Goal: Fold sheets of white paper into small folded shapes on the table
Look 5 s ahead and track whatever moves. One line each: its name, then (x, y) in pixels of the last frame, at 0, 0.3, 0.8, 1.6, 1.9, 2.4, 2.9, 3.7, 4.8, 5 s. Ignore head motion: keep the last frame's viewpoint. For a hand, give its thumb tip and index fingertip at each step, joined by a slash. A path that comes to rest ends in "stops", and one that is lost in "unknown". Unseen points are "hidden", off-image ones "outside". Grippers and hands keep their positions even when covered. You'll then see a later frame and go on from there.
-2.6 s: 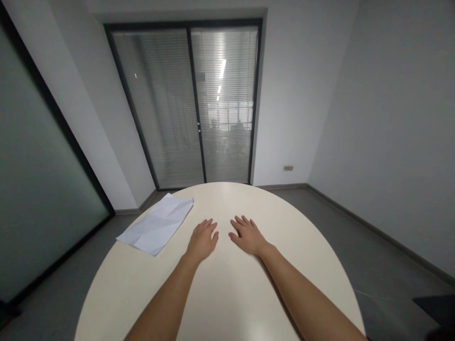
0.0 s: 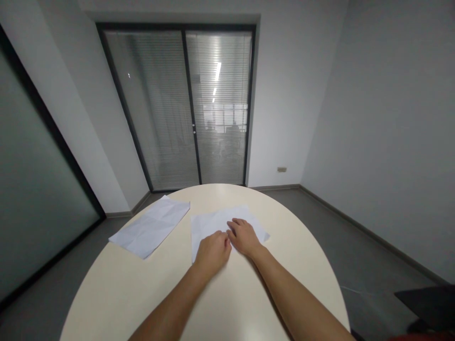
white paper sheet: (225, 227) (224, 236) (230, 241) (226, 234) (223, 232) (225, 237) (224, 239) (220, 222) stops
left hand: (226, 240)/(226, 241) (217, 242)/(215, 228) (223, 243)/(220, 230) (210, 236)/(208, 226) (214, 238)/(212, 227) (215, 238)/(212, 227) (216, 238)/(216, 228) (218, 242)/(216, 228) (211, 236)/(211, 237) (209, 234)/(210, 236)
right hand: (228, 230)/(227, 224) (220, 230)/(220, 221) (240, 221)/(244, 214) (239, 226)/(247, 215) (221, 233)/(224, 221) (235, 226)/(236, 216) (225, 237)/(224, 227) (222, 257)/(219, 233) (234, 241)/(230, 234) (237, 231)/(239, 238)

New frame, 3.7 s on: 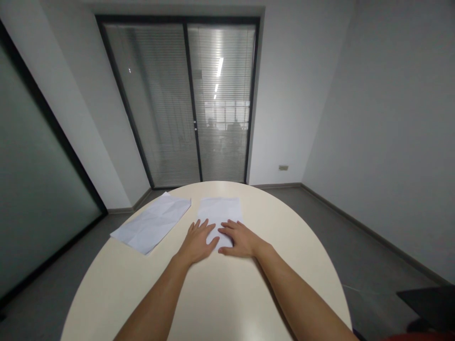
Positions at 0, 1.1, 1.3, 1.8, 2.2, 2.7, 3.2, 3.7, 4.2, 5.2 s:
white paper sheet: (219, 219) (220, 219) (220, 218) (221, 218) (221, 219) (220, 217) (222, 212) (220, 214) (218, 220) (218, 234)
left hand: (217, 238)/(214, 225) (209, 232)/(210, 234) (208, 231)/(209, 232) (205, 227)/(203, 218) (202, 222)/(198, 216) (201, 221)/(197, 215) (201, 223)/(200, 217) (199, 222)/(197, 215) (196, 223)/(193, 213) (216, 240)/(217, 228)
right hand: (220, 254)/(218, 230) (233, 238)/(229, 231) (236, 227)/(238, 235) (242, 215)/(242, 225) (240, 220)/(240, 219) (239, 222)/(240, 216) (242, 217)/(242, 211) (242, 219)/(242, 212) (241, 222)/(240, 213) (222, 229)/(218, 219)

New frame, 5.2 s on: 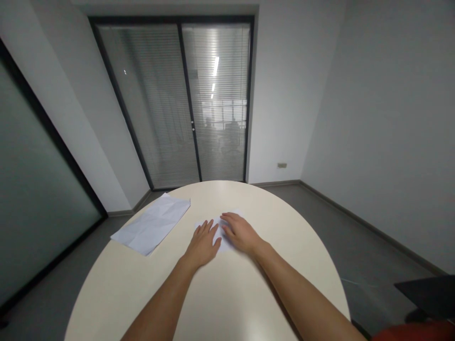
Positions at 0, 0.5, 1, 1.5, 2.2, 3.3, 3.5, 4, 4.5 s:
white paper sheet: (220, 232) (226, 235) (221, 237) (221, 229) (221, 227) (221, 223) stops
left hand: (218, 238)/(218, 226) (223, 243)/(224, 228) (207, 232)/(206, 222) (220, 238)/(219, 225) (222, 242)/(220, 227) (220, 236)/(221, 236) (219, 235)/(221, 236) (216, 234)/(218, 233) (207, 221)/(206, 227)
right hand: (224, 227)/(220, 217) (234, 225)/(232, 215) (229, 230)/(231, 217) (227, 231)/(224, 222) (226, 242)/(224, 224) (227, 239)/(224, 232) (226, 237)/(225, 232) (234, 225)/(234, 230) (239, 218)/(241, 220)

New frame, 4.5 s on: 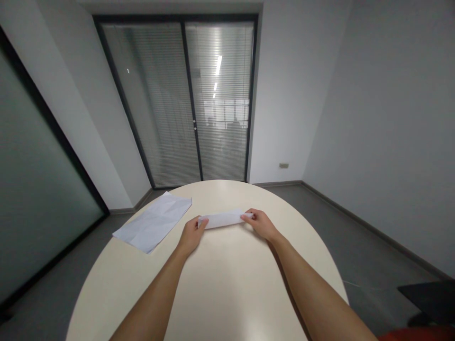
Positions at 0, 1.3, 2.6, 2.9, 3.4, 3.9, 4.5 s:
white paper sheet: (224, 220) (228, 246) (223, 230) (221, 234) (224, 233) (221, 231) (216, 225)
left hand: (208, 219)/(208, 226) (224, 240)/(228, 227) (216, 232)/(217, 229) (215, 231)/(215, 230) (214, 231)/(215, 224) (210, 229)/(212, 221) (209, 230)/(212, 221)
right hand: (241, 217)/(243, 219) (225, 224)/(223, 216) (227, 229)/(230, 218) (227, 225)/(224, 216) (231, 226)/(229, 217) (225, 235)/(227, 220) (216, 239)/(217, 224)

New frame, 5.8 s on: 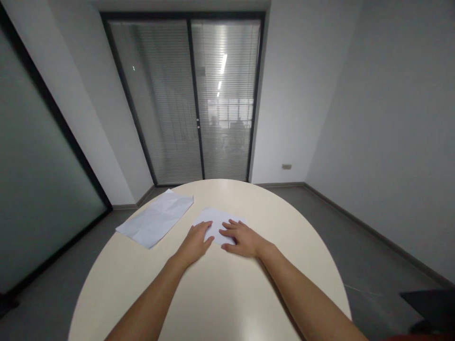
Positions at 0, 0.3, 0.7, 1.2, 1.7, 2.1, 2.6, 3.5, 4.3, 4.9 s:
left hand: (212, 237)/(214, 224) (212, 237)/(216, 234) (214, 236)/(215, 239) (215, 236)/(215, 240) (214, 235)/(213, 241) (214, 235)/(214, 239) (215, 236)/(222, 231) (221, 242)/(226, 239) (218, 243)/(227, 238) (218, 244)/(226, 235)
right hand: (223, 248)/(218, 233) (226, 249)/(223, 240) (234, 240)/(230, 243) (232, 226)/(231, 228) (233, 224)/(229, 218) (233, 223)/(228, 220) (232, 226)/(227, 225) (223, 237)/(224, 223) (232, 231)/(232, 219) (232, 231)/(229, 221)

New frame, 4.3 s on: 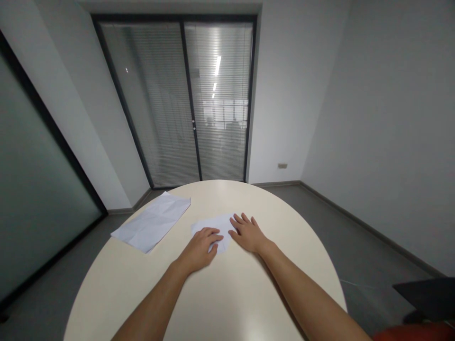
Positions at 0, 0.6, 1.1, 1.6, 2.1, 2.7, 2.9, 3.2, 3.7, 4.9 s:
right hand: (229, 232)/(229, 219) (229, 232)/(226, 221) (228, 232)/(221, 224) (225, 241)/(226, 222) (231, 233)/(231, 220) (241, 221)/(244, 213) (239, 221)/(238, 216) (227, 234)/(227, 221) (226, 240)/(221, 233) (231, 233)/(229, 235)

